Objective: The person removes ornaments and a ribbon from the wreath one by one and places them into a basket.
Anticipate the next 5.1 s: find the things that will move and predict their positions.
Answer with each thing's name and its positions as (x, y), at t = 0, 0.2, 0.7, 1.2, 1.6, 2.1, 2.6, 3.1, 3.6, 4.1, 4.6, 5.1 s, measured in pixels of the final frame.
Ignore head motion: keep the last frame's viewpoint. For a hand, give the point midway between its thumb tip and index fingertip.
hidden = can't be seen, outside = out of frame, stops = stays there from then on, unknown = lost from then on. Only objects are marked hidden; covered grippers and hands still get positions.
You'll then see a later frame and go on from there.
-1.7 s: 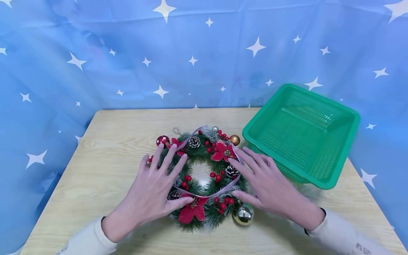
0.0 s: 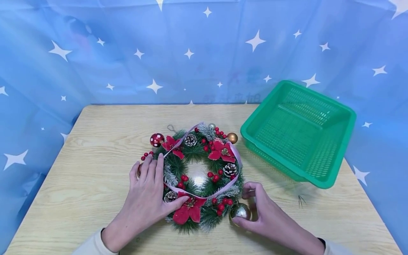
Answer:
large pale gold ball ornament: (240, 214) (240, 214) (241, 212) (250, 204) (257, 193) (266, 175) (278, 155) (286, 140) (287, 135) (283, 134) (282, 136) (282, 139)
right hand: (242, 205) (243, 210) (242, 213) (251, 205) (258, 196) (267, 177) (279, 157) (287, 139) (287, 135) (282, 136) (282, 140) (283, 141)

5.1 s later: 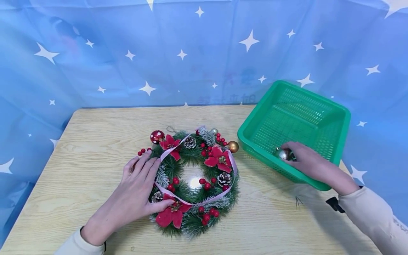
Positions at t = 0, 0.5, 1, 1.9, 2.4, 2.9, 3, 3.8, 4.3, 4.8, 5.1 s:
large pale gold ball ornament: (283, 154) (275, 150) stops
small orange-gold ball ornament: (233, 147) (233, 147) (233, 147) (233, 148) (236, 153) (237, 156) (237, 156) hidden hidden (239, 165) (239, 170)
tiny pale gold ball ornament: (214, 132) (214, 132) (214, 132) (215, 133) (219, 135) (221, 136) (222, 136) (229, 142) (229, 142) (230, 146) (231, 149)
right hand: (286, 156) (285, 145) (252, 168) (223, 182) (219, 187) (220, 188) (222, 186) (225, 180) (224, 181) (221, 184) (219, 187)

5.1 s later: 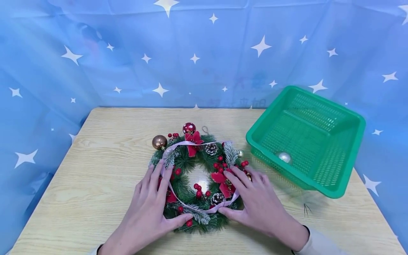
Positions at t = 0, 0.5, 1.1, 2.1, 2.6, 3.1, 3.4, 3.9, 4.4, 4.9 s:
small orange-gold ball ornament: (247, 175) (249, 179) (250, 181) (251, 181) (254, 172) (261, 165) (271, 159) (291, 149) (299, 149) (299, 154)
right hand: (226, 190) (227, 191) (245, 185) (254, 183) (255, 174) (264, 167) (276, 163) (295, 151) (302, 149) (301, 156)

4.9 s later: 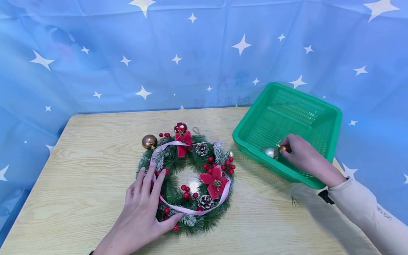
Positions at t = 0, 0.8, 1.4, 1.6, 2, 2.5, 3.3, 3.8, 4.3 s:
right hand: (286, 150) (284, 152) (284, 137) (284, 136) (269, 146) (238, 171) (217, 183) (214, 188) (221, 180)

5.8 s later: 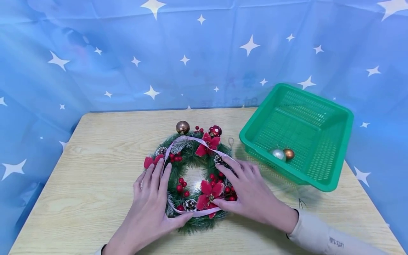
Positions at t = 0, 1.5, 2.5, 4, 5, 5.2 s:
tiny pale gold ball ornament: hidden (246, 185) (270, 157) (287, 159) (287, 162) (285, 164)
right hand: (220, 183) (250, 188) (276, 160) (294, 161) (296, 163) (296, 155)

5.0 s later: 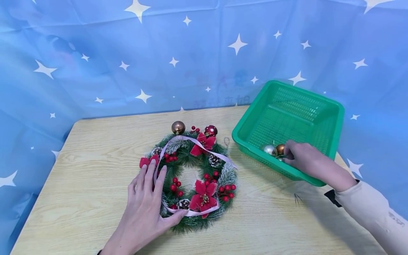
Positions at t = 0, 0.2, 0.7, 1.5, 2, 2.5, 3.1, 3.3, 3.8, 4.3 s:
left hand: (181, 187) (182, 187) (182, 188) (178, 189) (178, 188) (177, 188) (175, 187) (175, 187) (173, 185) (172, 188)
right hand: (290, 159) (289, 151) (287, 139) (225, 176) (217, 179) (214, 185) (217, 178) (218, 176) (214, 180) (210, 186)

